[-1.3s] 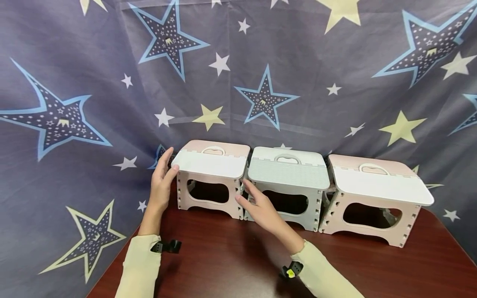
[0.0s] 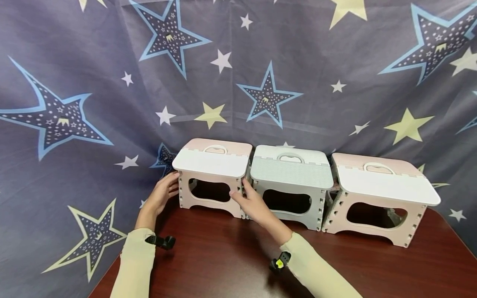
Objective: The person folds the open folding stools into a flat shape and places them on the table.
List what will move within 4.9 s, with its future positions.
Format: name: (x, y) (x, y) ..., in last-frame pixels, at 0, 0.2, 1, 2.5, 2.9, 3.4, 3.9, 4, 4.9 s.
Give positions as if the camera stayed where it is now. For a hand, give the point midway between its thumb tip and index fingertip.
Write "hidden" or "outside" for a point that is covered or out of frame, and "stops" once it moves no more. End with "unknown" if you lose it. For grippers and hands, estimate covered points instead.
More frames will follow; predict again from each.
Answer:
pink and white folding stool: (213, 175) (213, 175) (210, 180) (206, 186) stops
left hand: (173, 172) (173, 172) (170, 175) (166, 181) (169, 184) stops
right hand: (232, 182) (232, 183) (230, 189) (229, 195) (229, 197) (228, 199) stops

